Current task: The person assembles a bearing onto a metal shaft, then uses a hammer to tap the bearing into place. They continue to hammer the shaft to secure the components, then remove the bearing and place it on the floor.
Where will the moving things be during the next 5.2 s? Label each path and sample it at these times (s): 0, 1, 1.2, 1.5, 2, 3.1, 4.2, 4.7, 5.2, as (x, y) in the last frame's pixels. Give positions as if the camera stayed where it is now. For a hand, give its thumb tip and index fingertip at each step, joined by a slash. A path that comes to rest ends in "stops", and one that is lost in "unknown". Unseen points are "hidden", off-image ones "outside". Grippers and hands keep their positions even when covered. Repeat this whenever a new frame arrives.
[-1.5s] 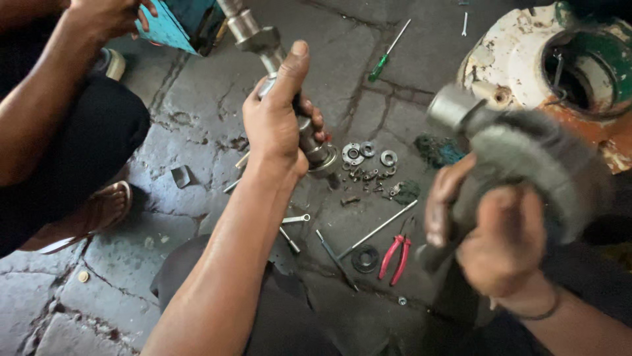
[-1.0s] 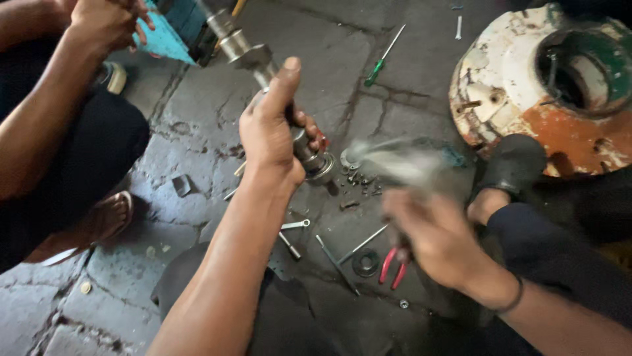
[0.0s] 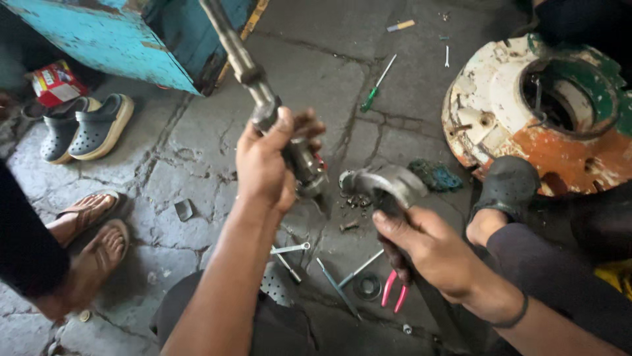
steel crankshaft: (265, 104) (246, 116) (247, 127) (293, 139) (301, 130) (228, 128) (229, 125) (234, 132) (245, 135)
metal claw hammer: (400, 222) (441, 203) (371, 222) hidden hidden (405, 190) (371, 214) (386, 208) (350, 235)
steel ball bearing: (312, 185) (300, 181) (289, 185) hidden hidden (282, 197) (282, 204) (286, 208) (301, 224)
left hand: (283, 113)/(283, 115) (277, 124)/(270, 123) (281, 127)/(270, 126) (312, 140)/(315, 152) (258, 138)/(264, 148) (253, 131)/(265, 142) (258, 138)/(262, 142) (253, 137)/(261, 147) (181, 128)/(260, 166)
right hand: (386, 218)/(390, 242) (408, 210)/(389, 221) (372, 218)/(374, 243) (337, 180)/(335, 200) (222, 183)/(236, 195) (395, 200)/(378, 208) (366, 218)/(357, 224) (371, 196)/(364, 216) (326, 239)/(327, 226)

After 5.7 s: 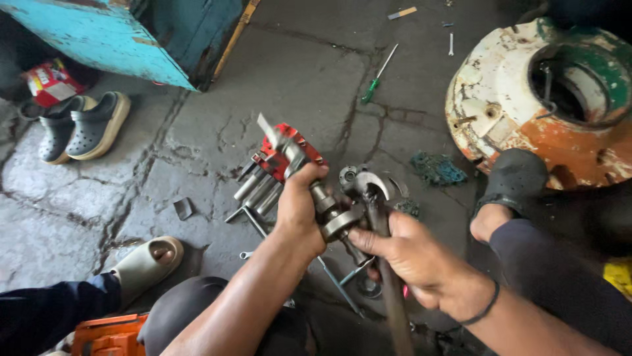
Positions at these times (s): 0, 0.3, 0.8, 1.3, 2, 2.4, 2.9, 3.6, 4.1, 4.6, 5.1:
steel crankshaft: (301, 170) (308, 173) (296, 122) (305, 124) (313, 135) (322, 136) (394, 173) (455, 165) (466, 173) (464, 174) (375, 175)
metal claw hammer: (383, 247) (404, 242) (414, 216) (397, 218) (442, 208) (453, 200) (421, 213) (497, 175) (499, 182) (494, 192) (421, 191)
steel ball bearing: (342, 222) (339, 232) (309, 191) (323, 195) (325, 203) (328, 211) (364, 276) (355, 295) (358, 280) (360, 268) hidden
left hand: (321, 163)/(322, 169) (331, 165)/(339, 186) (311, 170)/(313, 169) (314, 175)/(312, 178) (323, 182)/(318, 182) (329, 184)/(329, 187) (391, 213)/(395, 235) (389, 230)/(403, 254) (386, 215)/(383, 245) (366, 196)/(360, 219) (364, 168)/(380, 181)
right hand: (351, 229)/(352, 225) (374, 210)/(376, 214) (396, 227)/(387, 202) (410, 206)/(384, 212) (431, 204)/(408, 212) (437, 196)/(423, 200) (417, 160)/(388, 164) (472, 133)/(455, 147) (475, 134)/(465, 140) (471, 139)/(461, 143) (377, 191)/(396, 153)

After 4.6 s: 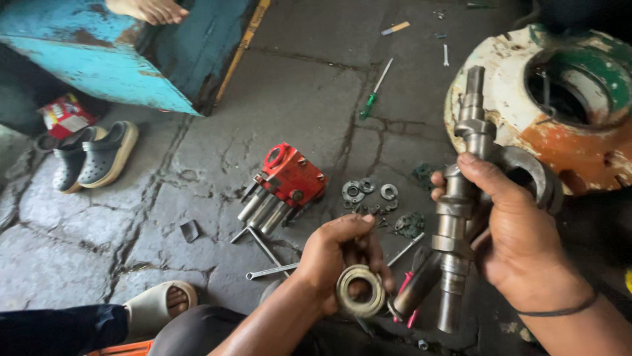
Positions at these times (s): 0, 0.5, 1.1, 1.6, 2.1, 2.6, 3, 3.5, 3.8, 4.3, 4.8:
steel crankshaft: (460, 193) (370, 197) (233, 216) (222, 215) (268, 200) (308, 203) (291, 195) (237, 190) (233, 187) (262, 189) (303, 204)
metal claw hammer: (489, 213) (415, 215) (440, 292) (451, 308) (433, 300) stops
steel ball bearing: (360, 291) hidden hidden hidden hidden (376, 235) (379, 210) (377, 228) (372, 233) (389, 206) (428, 180)
left hand: (364, 217)/(359, 240) (359, 190)/(377, 201) (236, 176)/(246, 192) (191, 174)/(220, 194) (248, 158)/(265, 174) (296, 161)/(324, 186) (270, 158)/(302, 179) (201, 161)/(234, 171) (199, 162)/(232, 170) (297, 194)/(302, 183) (320, 224)/(319, 200)
right hand: (464, 158)/(455, 161) (373, 214)/(390, 175) (413, 251)/(417, 249) (444, 279)/(446, 280) (376, 214)/(367, 208) (376, 232)/(366, 215) (376, 209)/(368, 192) (388, 218)/(389, 217) (387, 226)/(389, 224) (404, 198)/(406, 196) (428, 203)/(428, 153)

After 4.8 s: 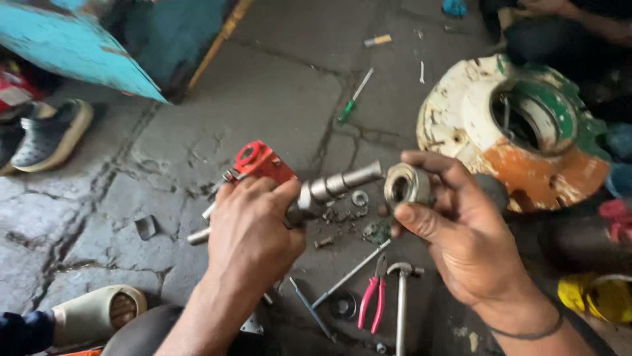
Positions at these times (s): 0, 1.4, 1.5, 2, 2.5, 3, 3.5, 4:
steel crankshaft: (281, 205) (313, 227) (314, 227) (310, 228) (309, 229) (294, 218) (160, 199) (21, 243)
steel ball bearing: (407, 189) (381, 216) (381, 218) (378, 220) (375, 222) (425, 193) (370, 259) (373, 278)
left hand: (298, 226)/(298, 202) (300, 233)/(314, 208) (299, 233)/(314, 209) (298, 234)/(316, 208) (300, 232)/(315, 208) (288, 216)/(298, 197) (199, 202)/(174, 183) (71, 238)/(52, 234)
right hand: (406, 211)/(408, 163) (386, 251)/(378, 197) (383, 252)/(376, 197) (381, 256)/(375, 200) (378, 256)/(371, 200) (425, 218)/(420, 167) (367, 271)/(377, 265) (369, 283)/(374, 280)

